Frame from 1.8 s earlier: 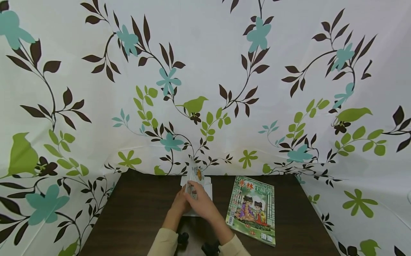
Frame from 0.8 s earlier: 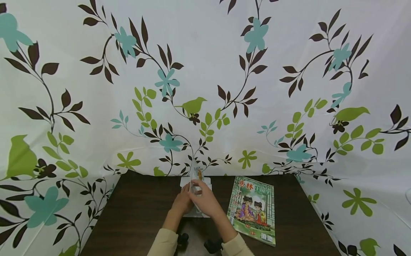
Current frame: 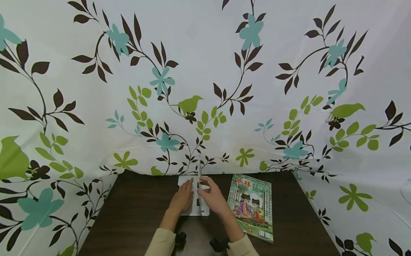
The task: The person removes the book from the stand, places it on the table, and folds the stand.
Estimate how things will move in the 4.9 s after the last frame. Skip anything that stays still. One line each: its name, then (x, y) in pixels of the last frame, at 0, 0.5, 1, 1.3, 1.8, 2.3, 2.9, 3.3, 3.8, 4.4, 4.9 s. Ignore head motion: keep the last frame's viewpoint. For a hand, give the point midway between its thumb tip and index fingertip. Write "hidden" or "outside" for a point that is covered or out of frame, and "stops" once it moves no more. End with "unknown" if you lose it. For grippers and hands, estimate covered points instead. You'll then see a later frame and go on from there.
white folding book stand: (196, 188) (196, 188) (197, 188) (197, 189) (197, 188) (197, 189) (197, 189) (196, 189) (194, 190) (193, 191) (189, 193)
left hand: (190, 188) (192, 190) (194, 194) (194, 194) (194, 195) (194, 196) (187, 193) (191, 191) (185, 191) (177, 199) (168, 201)
right hand: (196, 186) (196, 186) (197, 186) (197, 186) (197, 186) (197, 186) (195, 187) (192, 188) (185, 190) (175, 201) (171, 213)

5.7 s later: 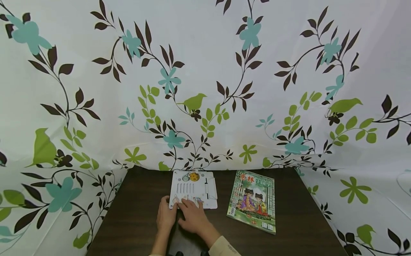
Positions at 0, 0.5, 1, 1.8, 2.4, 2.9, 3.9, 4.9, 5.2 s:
white folding book stand: (193, 189) (193, 190) (193, 190) (193, 190) (193, 190) (193, 190) (196, 193) (197, 197) (199, 197)
left hand: (168, 203) (169, 204) (169, 205) (170, 206) (170, 205) (170, 202) (168, 195) (171, 188) (174, 184)
right hand: (175, 215) (176, 215) (184, 204) (202, 192) (203, 195) (204, 197) (204, 204) (195, 215) (189, 220)

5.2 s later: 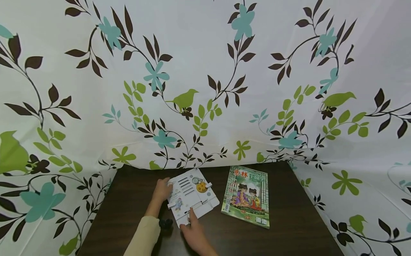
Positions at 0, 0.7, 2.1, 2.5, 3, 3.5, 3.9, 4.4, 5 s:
left hand: (167, 183) (174, 178) (167, 205) (177, 216) (181, 223) stops
right hand: (183, 220) (175, 221) (200, 212) (202, 216) (202, 219) (201, 221) (202, 219) stops

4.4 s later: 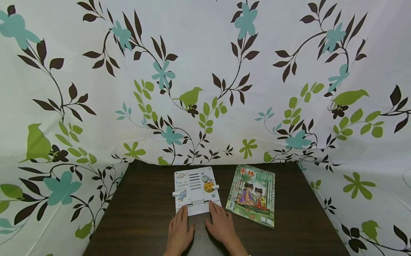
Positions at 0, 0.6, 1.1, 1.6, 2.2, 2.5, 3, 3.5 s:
left hand: (187, 219) (187, 218) (187, 217) (179, 208) (172, 198) (174, 200) stops
right hand: (206, 214) (205, 214) (205, 213) (213, 202) (214, 195) stops

